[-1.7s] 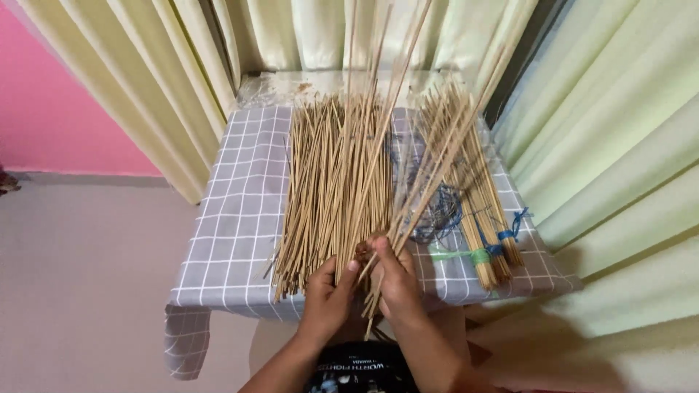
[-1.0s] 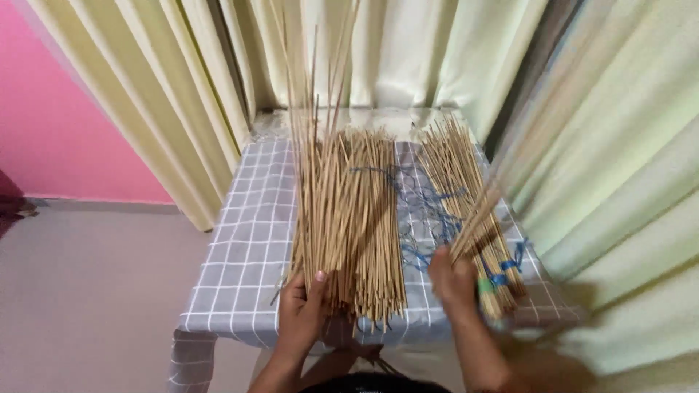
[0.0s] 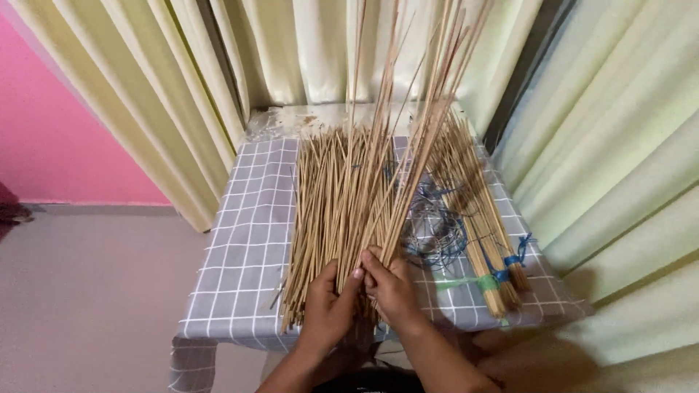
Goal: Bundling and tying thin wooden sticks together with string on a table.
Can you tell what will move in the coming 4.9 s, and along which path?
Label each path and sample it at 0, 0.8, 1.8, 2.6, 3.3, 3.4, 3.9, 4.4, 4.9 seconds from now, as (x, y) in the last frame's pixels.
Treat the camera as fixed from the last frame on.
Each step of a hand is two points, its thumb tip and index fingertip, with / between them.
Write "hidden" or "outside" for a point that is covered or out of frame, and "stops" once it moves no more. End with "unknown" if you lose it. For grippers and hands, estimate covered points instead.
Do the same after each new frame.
large bunch of thin wooden sticks: (424, 153) (452, 161) (455, 178) (452, 193) (450, 204) (462, 204) (444, 191) (454, 181) (444, 185)
small handful of thin wooden sticks: (366, 175) (376, 183) (354, 179) (373, 193) (364, 201) (367, 197) (375, 184) (375, 190) (371, 189)
left hand: (359, 271)/(353, 286) (365, 284)/(368, 289) (349, 276)/(348, 295) (364, 292)/(359, 307) (358, 288)/(363, 303) (356, 287)/(357, 309) (356, 292)/(352, 314) stops
right hand: (364, 253)/(368, 272) (368, 260)/(369, 274) (379, 256)/(370, 258) (378, 255)/(379, 242) (385, 250)/(373, 258) (401, 242)/(387, 256) (391, 246)/(382, 253) (381, 251)/(373, 272) (371, 255)/(363, 252)

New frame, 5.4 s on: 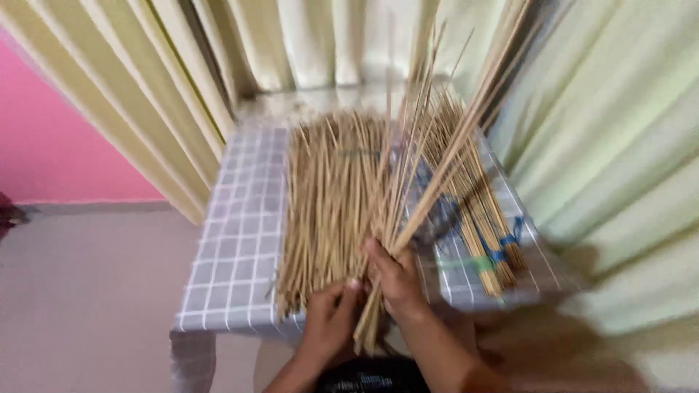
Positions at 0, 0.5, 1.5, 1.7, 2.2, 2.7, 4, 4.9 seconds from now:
large bunch of thin wooden sticks: (435, 175) (434, 184) (518, 170) (468, 160) (470, 152) (472, 151) (483, 119) (499, 135)
left hand: (355, 282)/(352, 309) (367, 294)/(359, 324) (288, 252)/(271, 256) (312, 260)/(295, 260) (294, 252)/(292, 253) (288, 249)/(293, 252) (299, 221)/(297, 233) (298, 221)/(294, 224)
right hand: (370, 241)/(364, 243) (372, 245)/(359, 252) (452, 217)/(445, 252) (423, 237)/(427, 271) (421, 240)/(422, 272) (421, 240)/(424, 272) (417, 240)/(428, 268) (418, 246)/(427, 269)

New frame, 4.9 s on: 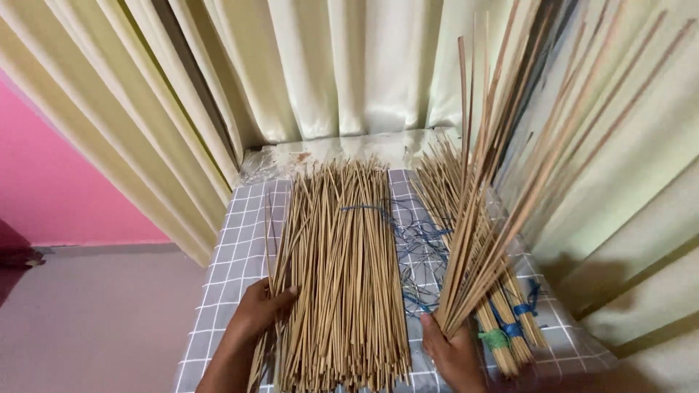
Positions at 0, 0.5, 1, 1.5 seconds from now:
large bunch of thin wooden sticks: (505, 196) (503, 210) (518, 202) (486, 195)
small handful of thin wooden sticks: (276, 286) (271, 274) (220, 244) (214, 267)
left hand: (297, 288)/(294, 289) (278, 281)/(285, 283) (236, 270)/(246, 268) (248, 301)/(258, 296)

